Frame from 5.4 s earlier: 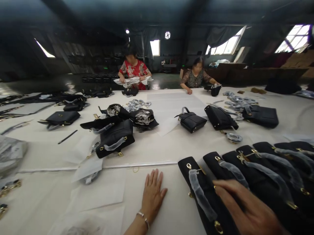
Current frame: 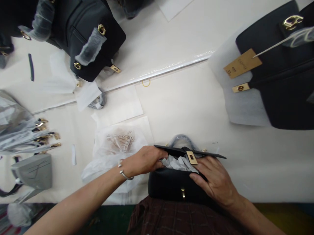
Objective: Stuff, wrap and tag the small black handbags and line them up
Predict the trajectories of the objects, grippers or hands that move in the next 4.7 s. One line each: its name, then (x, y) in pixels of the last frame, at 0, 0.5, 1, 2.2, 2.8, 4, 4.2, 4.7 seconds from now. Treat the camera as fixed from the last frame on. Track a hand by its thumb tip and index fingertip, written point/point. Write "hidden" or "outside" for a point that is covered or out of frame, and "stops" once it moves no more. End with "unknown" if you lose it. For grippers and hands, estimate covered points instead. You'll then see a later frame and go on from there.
small black handbag with gold clasp: (185, 175) (184, 174) (183, 175) (178, 209) (177, 205) (188, 216) (196, 217) outside
translucent white wrapping sheet: hidden hidden hidden hidden (299, 219) (299, 219) outside outside
left hand: (162, 163)/(163, 164) (196, 192)/(184, 174) (195, 180)/(187, 163) (194, 210)/(194, 193) (118, 174)/(116, 169) unknown
right hand: (192, 173)/(191, 167) (191, 180)/(192, 169) (190, 166)/(191, 160) (191, 186)/(187, 171) (187, 185)/(187, 172) (192, 182)/(186, 177) (194, 182)/(186, 176) (213, 198)/(200, 175)

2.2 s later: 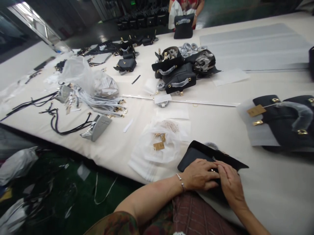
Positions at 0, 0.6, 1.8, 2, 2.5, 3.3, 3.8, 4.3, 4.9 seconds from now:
small black handbag with gold clasp: (211, 168) (210, 169) (219, 172) (225, 174) (220, 182) (214, 169) (215, 168) (213, 166) (211, 168)
translucent white wrapping sheet: hidden (295, 179) (295, 179) (306, 188) (232, 161) (215, 168) (217, 166) (215, 165) (214, 166)
left hand: (220, 185)/(221, 176) (156, 148)/(157, 143) unknown
right hand: (219, 167)/(215, 163) (215, 167)/(214, 164) (220, 166)/(214, 162) (221, 167)/(215, 160) (237, 172)/(226, 165) (212, 175)/(209, 163) (214, 176)/(211, 165) (219, 180)/(217, 169) (220, 178)/(217, 174)

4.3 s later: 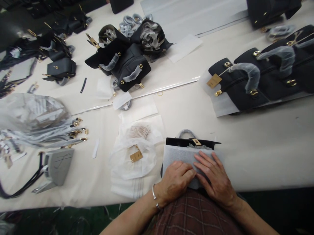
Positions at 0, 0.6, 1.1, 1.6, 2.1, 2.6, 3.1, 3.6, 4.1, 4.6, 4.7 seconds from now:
translucent white wrapping sheet: (189, 165) (190, 163) (191, 164) (191, 161) (191, 163) (193, 171) (187, 174) (189, 176) (192, 173) (187, 175) (188, 177)
left hand: (194, 176)/(196, 175) (193, 172)/(196, 170) (192, 168)/(192, 168) (190, 168)/(191, 166) (192, 170)/(192, 168) (198, 192)/(197, 171) (196, 187)/(197, 169) (201, 170)/(196, 157) (205, 170)/(207, 156) (204, 171)/(201, 157) (203, 172)/(200, 158)
right hand: (199, 174)/(194, 164) (199, 170)/(196, 167) (198, 168)/(196, 166) (196, 166)/(195, 168) (195, 165)/(192, 161) (196, 141)/(191, 139) (194, 162)/(192, 161) (198, 147)/(196, 140) (189, 138)/(188, 139) (198, 162)/(197, 154) (199, 162)/(198, 155)

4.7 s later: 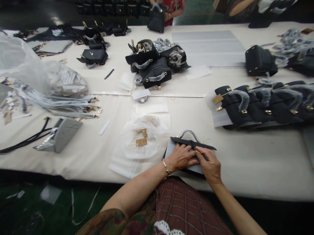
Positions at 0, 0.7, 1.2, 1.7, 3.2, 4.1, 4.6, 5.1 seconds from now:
small black handbag with gold clasp: (190, 155) (191, 154) (192, 155) (190, 157) (189, 161) (190, 158) (191, 159) (198, 142)
translucent white wrapping sheet: (188, 159) (187, 158) (189, 158) (189, 160) (191, 167) (189, 162) (191, 164) hidden
left hand: (199, 163)/(197, 152) (186, 165)/(186, 151) (188, 163)/(182, 153) (185, 169)/(185, 168) (189, 170)/(192, 163) (188, 169)/(191, 163) (169, 155)/(168, 148) (177, 142)/(179, 127)
right hand: (198, 152)/(197, 148) (195, 157)/(193, 154) (191, 163)/(190, 160) (192, 161)/(193, 152) (195, 157)/(193, 157) (191, 157)/(192, 159) unknown

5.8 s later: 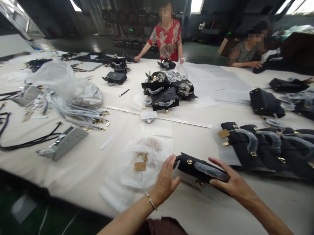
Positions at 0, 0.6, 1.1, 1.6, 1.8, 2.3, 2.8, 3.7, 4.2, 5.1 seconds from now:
small black handbag with gold clasp: (201, 172) (208, 175) (211, 166) (215, 154) (215, 154) (215, 154) (215, 154) (215, 154) (219, 162) (218, 160)
brown hang tag with string: (140, 166) (140, 166) (138, 167) hidden hidden hidden hidden hidden (200, 165) (194, 160)
left hand: (175, 177)/(174, 157) (182, 164)/(183, 155) (134, 171)/(134, 166) (144, 176)/(144, 179) (164, 185)/(162, 188) (179, 186)/(174, 183) (185, 185)/(185, 177) (192, 150)/(195, 151) (210, 139)/(217, 140) (204, 136)/(200, 137)
right hand: (209, 177)/(208, 160) (222, 186)/(219, 172) unknown

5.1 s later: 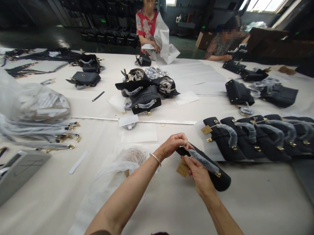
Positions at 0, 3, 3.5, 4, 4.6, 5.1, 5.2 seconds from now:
small black handbag with gold clasp: (206, 168) hidden (203, 137) stops
small black handbag with gold clasp: (146, 100) (146, 100) (147, 100) (184, 208) (185, 216) stops
brown hang tag with string: (183, 169) (187, 125) stops
left hand: (189, 144)/(185, 144) (153, 117)/(151, 107) (141, 84)/(143, 85) unknown

